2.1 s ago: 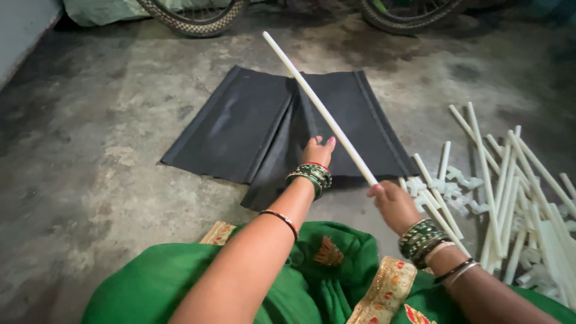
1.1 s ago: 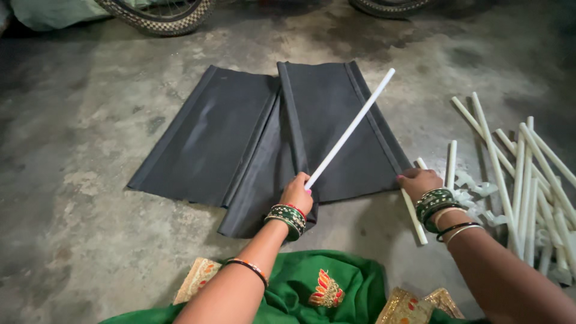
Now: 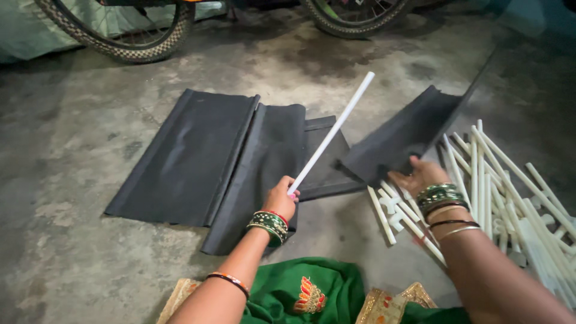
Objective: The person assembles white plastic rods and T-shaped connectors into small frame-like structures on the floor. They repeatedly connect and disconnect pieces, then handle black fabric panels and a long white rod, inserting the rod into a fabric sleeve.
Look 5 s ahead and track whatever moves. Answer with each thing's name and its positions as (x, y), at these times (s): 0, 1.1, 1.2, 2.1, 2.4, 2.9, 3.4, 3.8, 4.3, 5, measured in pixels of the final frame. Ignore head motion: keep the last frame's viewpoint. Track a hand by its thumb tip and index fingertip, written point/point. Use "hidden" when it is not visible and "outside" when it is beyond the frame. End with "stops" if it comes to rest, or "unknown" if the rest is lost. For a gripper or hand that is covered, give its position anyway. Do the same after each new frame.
long white plastic rod: (330, 135) (280, 192) (282, 194) (286, 195) stops
black fabric panel with sleeves: (414, 131) (408, 126) (408, 125) (408, 126) (411, 122) (409, 123) (409, 121) stops
left hand: (292, 193)/(296, 185) (249, 204)/(256, 200) (250, 206)/(257, 202) (254, 206)/(262, 203) (257, 202)/(266, 201) (262, 201)/(271, 201) stops
right hand: (417, 157)/(410, 156) (422, 157)/(412, 153) (423, 156)/(412, 153) (417, 158)/(412, 160) (420, 157)/(414, 160) (419, 159)/(415, 160) (435, 168)/(440, 160) (432, 160)/(423, 157) (429, 161)/(419, 158) (426, 160)/(417, 158)

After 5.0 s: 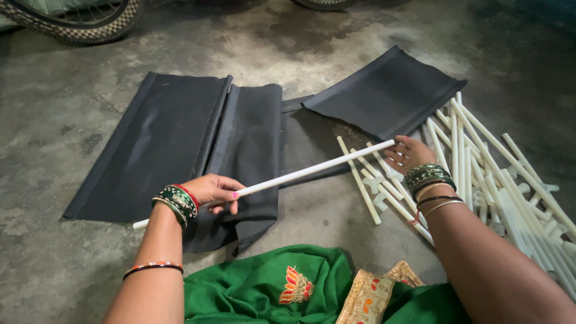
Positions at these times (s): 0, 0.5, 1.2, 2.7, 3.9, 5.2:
long white plastic rod: (265, 184) (263, 187) (264, 187) (262, 187) (318, 165) (382, 117)
black fabric panel with sleeves: (387, 95) (388, 93) (388, 95) (385, 99) (373, 104) (365, 124)
left hand: (237, 195)/(247, 195) (236, 194)/(246, 196) (237, 194)/(247, 197) (239, 192)/(248, 198) (295, 182)/(297, 175) (301, 181)/(296, 173)
right hand: (405, 140)/(396, 138) (405, 140)/(397, 138) (403, 140)/(395, 139) (395, 145)/(392, 147) (364, 137)/(354, 149) (339, 150)/(333, 154)

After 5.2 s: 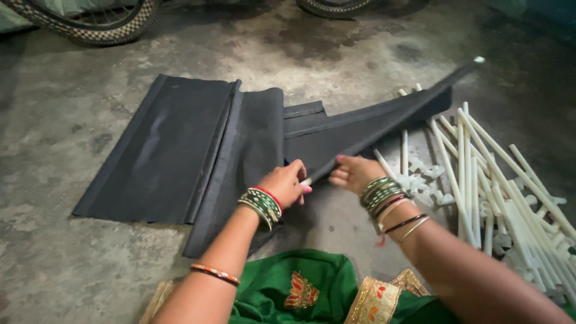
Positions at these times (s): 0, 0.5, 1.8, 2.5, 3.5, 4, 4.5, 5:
long white plastic rod: (392, 124) (371, 118) (430, 53) (301, 93) (281, 129) (279, 134) stops
black fabric panel with sleeves: (373, 131) (384, 135) (407, 89) (331, 128) (326, 151) (329, 158) stops
long white plastic rod: (447, 164) (447, 164) (447, 164) (447, 164) (447, 164) (383, 127) (274, 183) (283, 147)
left hand: (308, 186)/(303, 178) (303, 153)/(299, 157) (324, 120)/(322, 140) (257, 150)/(265, 156) (284, 180)/(275, 165) (324, 174)/(317, 165) (302, 179)/(295, 173) (253, 203)/(255, 194)
right hand: (346, 156)/(340, 160) (354, 148)/(346, 153) (359, 152)/(336, 160) (371, 170)/(377, 182) (441, 204)/(453, 206) (371, 155)/(367, 157) (310, 201)/(299, 189) (374, 194)/(375, 194)

